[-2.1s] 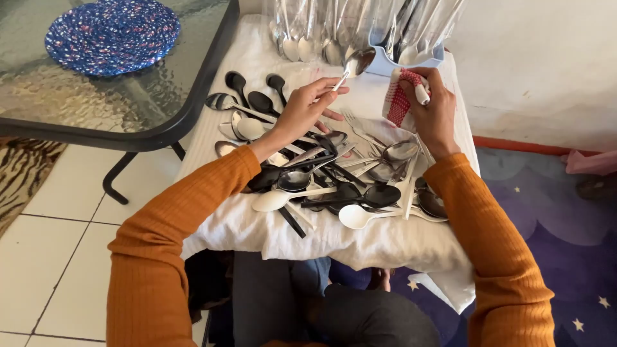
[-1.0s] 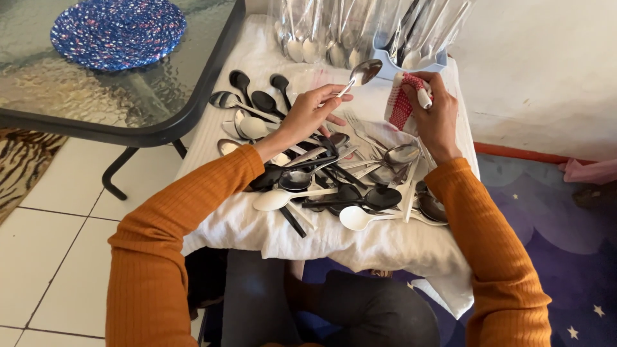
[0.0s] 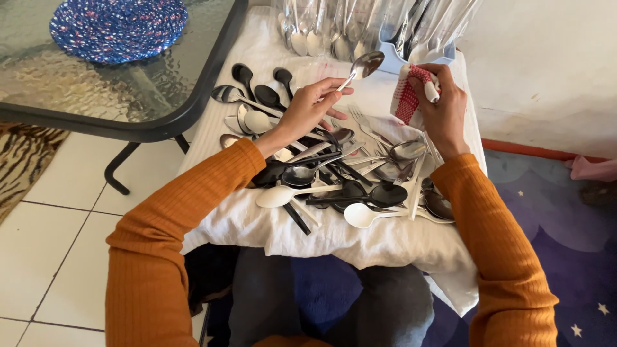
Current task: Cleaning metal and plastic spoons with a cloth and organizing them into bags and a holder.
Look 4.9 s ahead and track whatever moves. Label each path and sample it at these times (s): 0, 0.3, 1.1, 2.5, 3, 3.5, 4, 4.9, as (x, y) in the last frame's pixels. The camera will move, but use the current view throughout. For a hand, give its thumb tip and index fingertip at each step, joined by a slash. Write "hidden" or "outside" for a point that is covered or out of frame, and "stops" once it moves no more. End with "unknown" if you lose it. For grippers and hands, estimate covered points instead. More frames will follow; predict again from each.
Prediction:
metal spoon: (351, 77) (352, 76) (373, 92) (362, 83) (371, 94) (376, 94) (374, 92) (375, 78)
red and white checked cloth: (411, 94) (414, 93) (408, 102) (410, 102) (400, 109) (403, 106) (409, 102) (377, 123)
left hand: (341, 96)/(348, 82) (342, 96)/(350, 81) (357, 104)/(368, 95) (351, 100)/(362, 87) (354, 117)/(368, 97) (357, 119)/(370, 95) (364, 120)/(372, 92) (358, 96)/(371, 82)
right hand: (414, 78)/(419, 71) (417, 79)/(422, 68) (407, 76)/(409, 68) (394, 91)/(410, 76) (384, 91)/(399, 81) (386, 86)/(403, 76) (406, 80)/(419, 79) (363, 120)/(369, 100)

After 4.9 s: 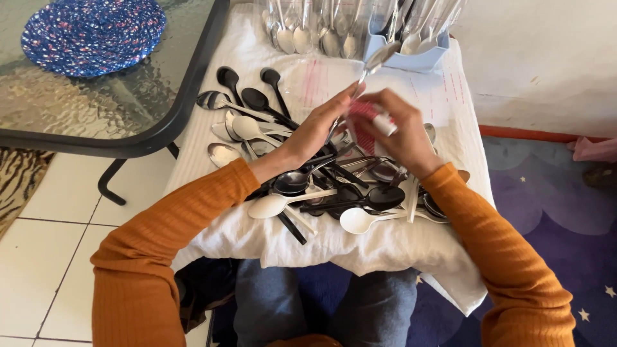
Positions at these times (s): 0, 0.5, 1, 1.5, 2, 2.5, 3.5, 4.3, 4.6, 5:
metal spoon: (362, 77) (365, 87) (361, 85) (373, 97) (377, 89) (358, 101) (353, 133) (346, 140) stops
red and white checked cloth: (368, 123) (390, 102) (410, 88) (397, 97) (365, 121) (367, 139) (352, 153) stops
clear plastic sleeve: hidden hidden hidden hidden hidden hidden (369, 84) (364, 80) (359, 84) (353, 66)
left hand: (346, 98)/(360, 81) (353, 115)/(367, 88) (348, 114)/(358, 82) (354, 118)/(362, 98) (359, 113)/(355, 69) (353, 97)/(372, 94) (359, 126)/(362, 133) (351, 113)/(351, 65) (337, 102)/(342, 52) (329, 87)/(340, 53)
right hand: (353, 121)/(358, 100) (380, 90)/(392, 73) (417, 64)/(429, 60) (407, 72)/(409, 64) (360, 94)/(367, 96) (348, 107)/(344, 114) (412, 95)/(400, 78) (401, 78)/(397, 70) (384, 92)/(375, 83) (360, 111)/(377, 58)

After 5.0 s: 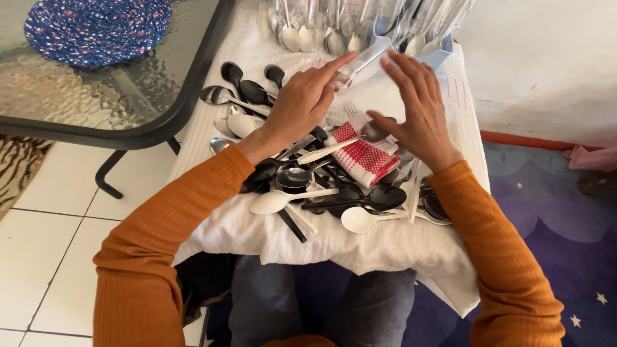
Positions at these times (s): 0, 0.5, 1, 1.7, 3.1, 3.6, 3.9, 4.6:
metal spoon: (351, 141) (351, 141) (351, 141) (333, 149) (384, 93) (373, 106) (357, 113) (359, 97)
clear plastic sleeve: (361, 67) (354, 78) (360, 82) (335, 45) (324, 96) (334, 101) (342, 105) (351, 96)
left hand: (336, 88)/(348, 54) (331, 83)/(353, 63) (342, 91)/(343, 32) (328, 65)/(324, 61) (349, 95)/(352, 85) (354, 100)/(360, 91) (352, 94)/(357, 90) (347, 100)/(355, 72)
right hand: (365, 112)/(385, 60) (394, 90)/(401, 56) (396, 86)/(393, 76) (333, 164)/(327, 143) (400, 90)/(407, 88) (373, 113)/(372, 104) (365, 115)/(369, 104) (385, 107)/(384, 102)

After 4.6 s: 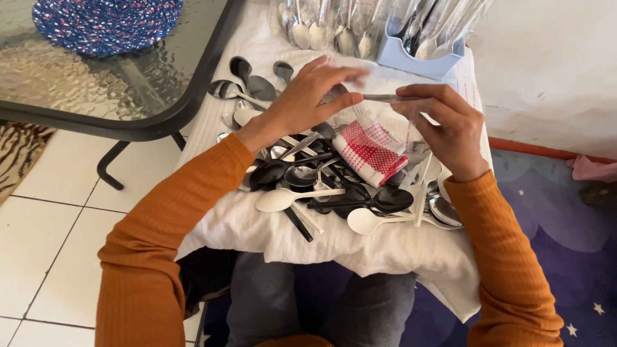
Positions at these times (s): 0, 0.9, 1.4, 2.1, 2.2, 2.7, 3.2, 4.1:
metal spoon: (371, 97) (373, 94) (371, 86) (350, 119) (351, 119) (329, 99) (350, 116) (367, 90)
clear plastic sleeve: (364, 96) (370, 94) (371, 86) (358, 113) (359, 114) (333, 92) (352, 114) (369, 90)
thin translucent peel-off strip: hidden (419, 117) (433, 102) (423, 131) (422, 133) (447, 58) (465, 108) (493, 75)
left hand: (360, 100)/(369, 72) (362, 101)/(361, 91) (358, 98)/(366, 76) (364, 105)/(375, 87) (368, 106)/(379, 89) (355, 72)/(360, 41) (378, 101)/(378, 45) (333, 75)/(310, 31)
right hand: (398, 108)/(397, 103) (407, 97)/(409, 96) (411, 86)/(413, 90) (372, 125)/(367, 123) (371, 125)/(371, 113) (518, 87)/(460, 46) (397, 98)/(387, 93) (426, 81)/(411, 81)

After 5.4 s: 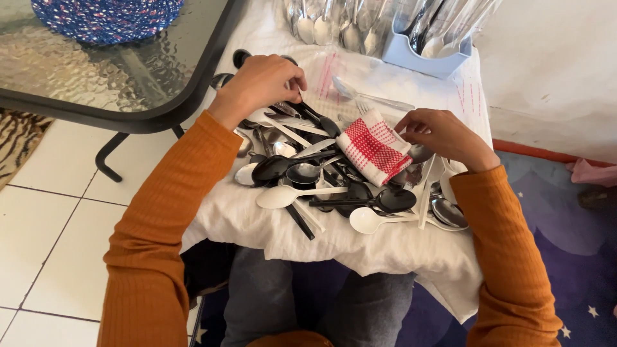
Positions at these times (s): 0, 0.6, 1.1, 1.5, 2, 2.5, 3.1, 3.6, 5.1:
red and white checked cloth: (374, 148) (374, 148) (374, 148) (374, 148) (374, 148) (374, 148) (382, 156) (425, 103) (432, 99)
large metal spoon: (222, 82) (282, 103) (336, 115) (368, 102) (397, 109) (383, 80) (364, 62) (378, 83) (388, 92)
left hand: (299, 99)/(302, 93) (289, 104)/(295, 104) (343, 129)/(347, 120) (370, 133)/(368, 137) (377, 121)/(398, 119) (366, 99)/(372, 111) (353, 79)/(363, 89) (364, 103)/(377, 80) (373, 119)/(386, 89)
right hand: (404, 134)/(399, 136) (404, 130)/(395, 127) (409, 117)/(402, 115) (419, 88)/(408, 84) (426, 79)/(423, 83) (390, 107)/(399, 94) (366, 152)/(374, 142) (412, 89)/(431, 78) (422, 84)/(448, 73)

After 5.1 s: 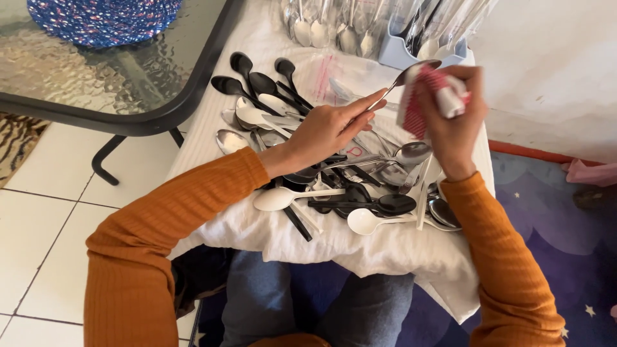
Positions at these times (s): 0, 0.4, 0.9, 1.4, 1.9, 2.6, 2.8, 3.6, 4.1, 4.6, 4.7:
red and white checked cloth: (428, 100) (428, 101) (418, 104) (432, 100) (430, 102) (434, 99) (429, 99) (437, 94) (427, 100) (452, 86) (438, 93)
right hand: (418, 86)/(443, 75) (418, 86)/(443, 75) (407, 92)/(426, 82) (418, 88)/(441, 75) (415, 89)/(437, 77) (419, 85)/(443, 76) (412, 89)/(435, 77) (427, 78)/(451, 69) (411, 91)/(433, 78) (458, 71)/(468, 64) (445, 73)/(442, 67)

